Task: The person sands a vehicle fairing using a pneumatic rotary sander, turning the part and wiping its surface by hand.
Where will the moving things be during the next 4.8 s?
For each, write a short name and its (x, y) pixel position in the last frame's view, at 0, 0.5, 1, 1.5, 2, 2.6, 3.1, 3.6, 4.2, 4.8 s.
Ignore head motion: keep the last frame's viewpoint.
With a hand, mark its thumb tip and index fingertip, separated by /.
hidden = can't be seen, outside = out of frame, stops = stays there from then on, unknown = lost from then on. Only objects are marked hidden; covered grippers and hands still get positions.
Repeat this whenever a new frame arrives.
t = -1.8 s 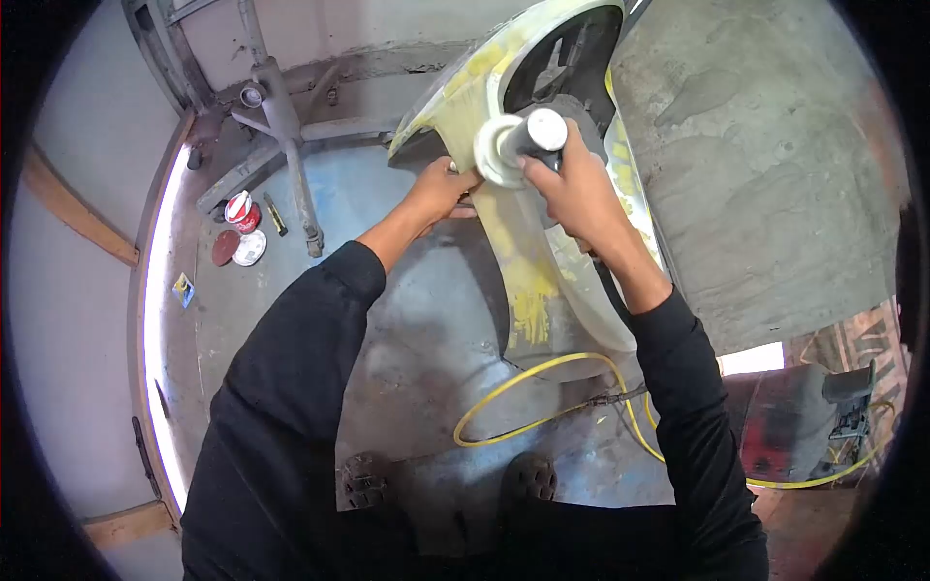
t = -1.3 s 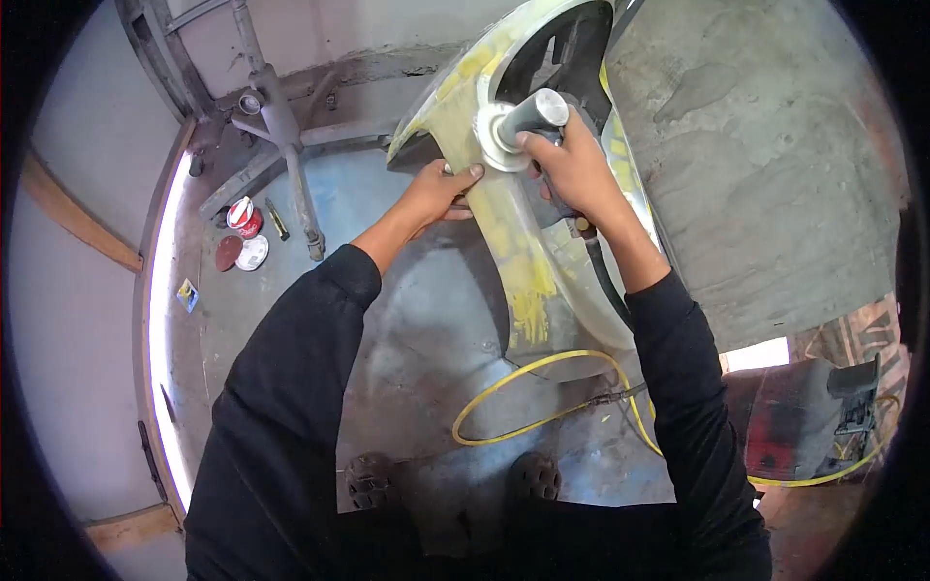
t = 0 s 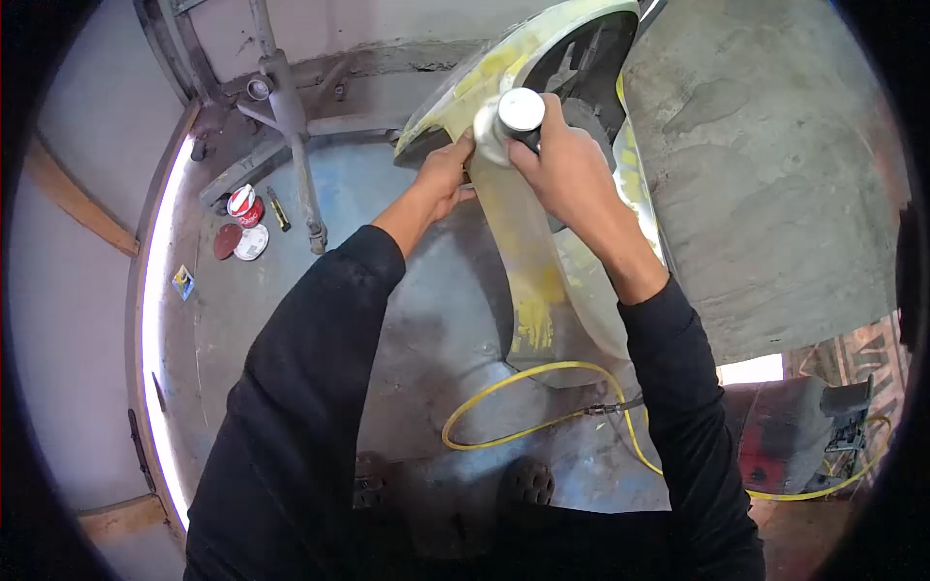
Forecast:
white and yellow vehicle fairing: (514, 225) (515, 220) (514, 203) (514, 209) (519, 206) (525, 192) (524, 191) (523, 190) (523, 181) (526, 198)
pneumatic rotary sander: (511, 123) (512, 119) (586, 136) (580, 179) (566, 279) (570, 256) (566, 264) (569, 262) (567, 235) (607, 268)
left hand: (471, 128)/(486, 143) (474, 128)/(485, 143) (507, 107)/(486, 127) (519, 156)/(493, 157) (516, 166)/(502, 176) (532, 150)/(512, 166) (532, 151)/(514, 165) (531, 151)/(509, 165) (532, 150)/(512, 165) (528, 158)/(503, 169)
right hand: (516, 146)/(540, 113) (517, 143)/(541, 114) (582, 152)/(606, 133) (576, 203)/(599, 171) (568, 308)/(585, 260) (571, 283)/(590, 235) (571, 293)/(586, 246) (570, 292)/(586, 243) (570, 271)/(585, 223) (604, 298)/(625, 248)

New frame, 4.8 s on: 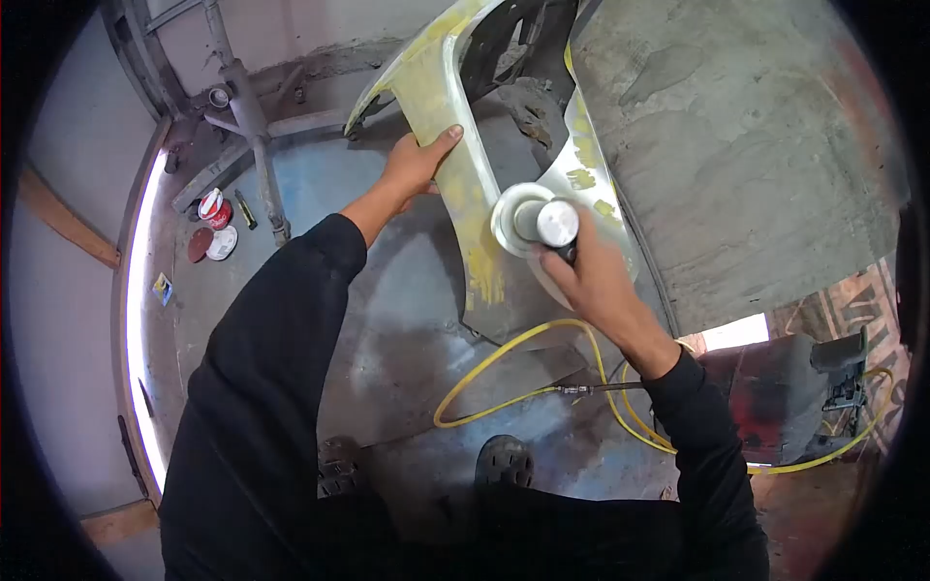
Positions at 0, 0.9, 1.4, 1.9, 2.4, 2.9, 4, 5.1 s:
white and yellow vehicle fairing: (465, 168) (458, 175) (455, 173) (454, 170) (453, 171) (454, 171) (464, 179) (515, 141)
pneumatic rotary sander: (542, 222) (538, 252) (500, 274) (508, 273) (501, 288) (499, 271) (546, 252) (585, 197)
left hand: (460, 128)/(443, 145) (483, 227)/(446, 203) (473, 207)/(445, 209) (473, 203)/(447, 199) (473, 201)/(447, 199) (474, 200)/(450, 195) (489, 221)/(470, 218) (525, 162)/(506, 167)
right hand: (542, 252)/(560, 202) (540, 281)/(556, 233) (508, 306)/(515, 260) (516, 305)/(523, 257) (510, 318)/(517, 272) (507, 303)/(516, 259) (547, 284)/(560, 232) (581, 230)/(604, 185)

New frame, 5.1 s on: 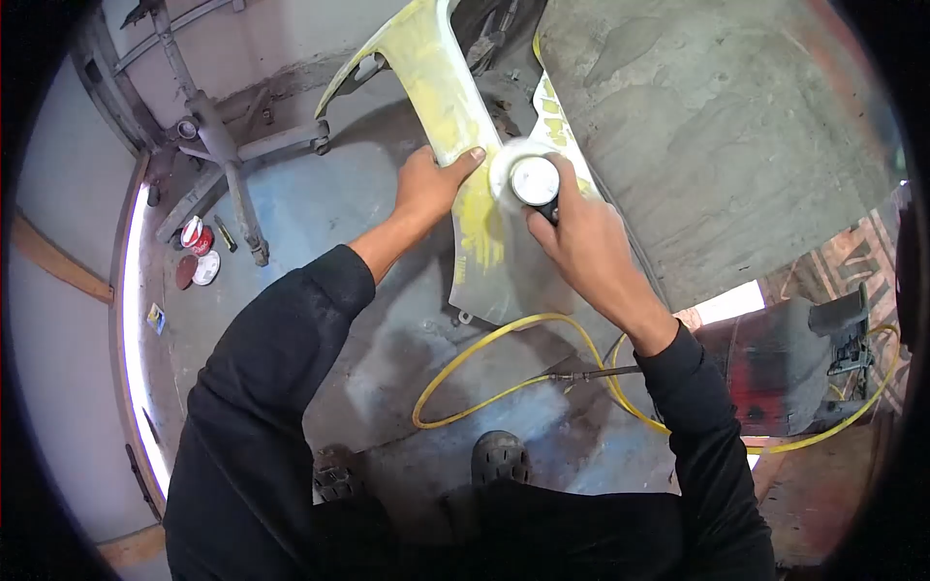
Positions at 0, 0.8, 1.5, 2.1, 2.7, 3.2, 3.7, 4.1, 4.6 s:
white and yellow vehicle fairing: (464, 134) (468, 128) (451, 156) (449, 159) (434, 162) (458, 153) (487, 128) (465, 130) (423, 133)
pneumatic rotary sander: (530, 179) (517, 179) (545, 177) (550, 182) (541, 195) (549, 186) (568, 190) (540, 209) (517, 197)
left hand: (474, 153)/(459, 161) (479, 151)/(464, 158) (482, 190)/(436, 167) (487, 205)/(409, 148) (407, 99)/(408, 113) (434, 91)/(434, 100) (443, 54)/(456, 60) (387, 46)/(412, 65) (334, 74)/(366, 90)
right hand: (531, 213)/(549, 165) (523, 215)/(539, 166) (541, 203)/(564, 157) (546, 207)/(567, 162) (537, 219)/(555, 175) (545, 212)/(567, 165) (561, 215)/(587, 165) (539, 246)/(559, 182) (512, 225)/(533, 172)

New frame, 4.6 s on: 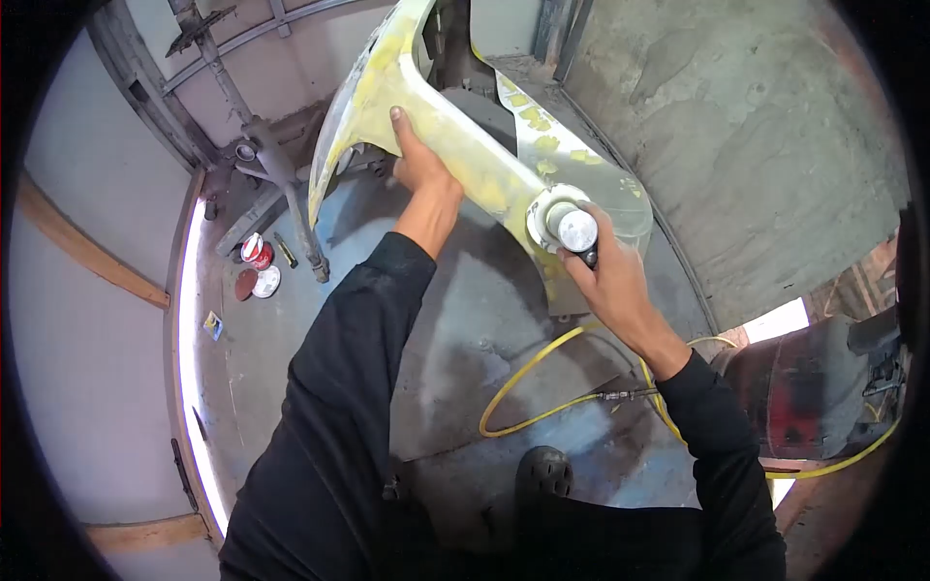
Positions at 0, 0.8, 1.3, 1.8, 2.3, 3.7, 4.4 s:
white and yellow vehicle fairing: (480, 163) (433, 171) (457, 147) (485, 146) (500, 134) stops
pneumatic rotary sander: (570, 227) (517, 254) (542, 226) (596, 189) (588, 224) (570, 192) (577, 202)
left hand: (391, 108)/(422, 121) (356, 129)/(383, 135) (396, 121)/(423, 117) (416, 114)/(441, 115) (419, 91)/(440, 96) (426, 98)/(447, 106) (424, 95)/(445, 105)
right hand: (565, 253)/(584, 203) (517, 290)/(531, 229) (536, 256)/(557, 195) (589, 211)/(612, 178) (579, 253)/(605, 203) (562, 219)/(585, 174) (568, 228)/(592, 181)

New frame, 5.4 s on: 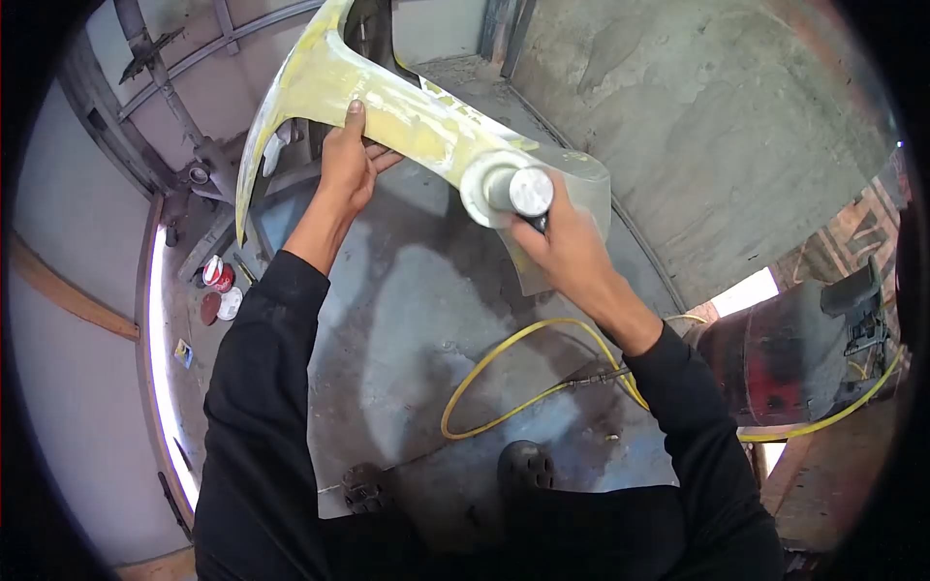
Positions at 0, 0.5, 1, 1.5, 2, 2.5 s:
pneumatic rotary sander: (516, 190) (508, 195) (551, 150) (522, 203) (511, 194) (494, 217)
right hand: (509, 221)/(531, 172) (504, 224)/(524, 182) (544, 168)/(562, 150) (517, 227)/(540, 179) (503, 223)/(527, 172) (494, 243)/(514, 193)

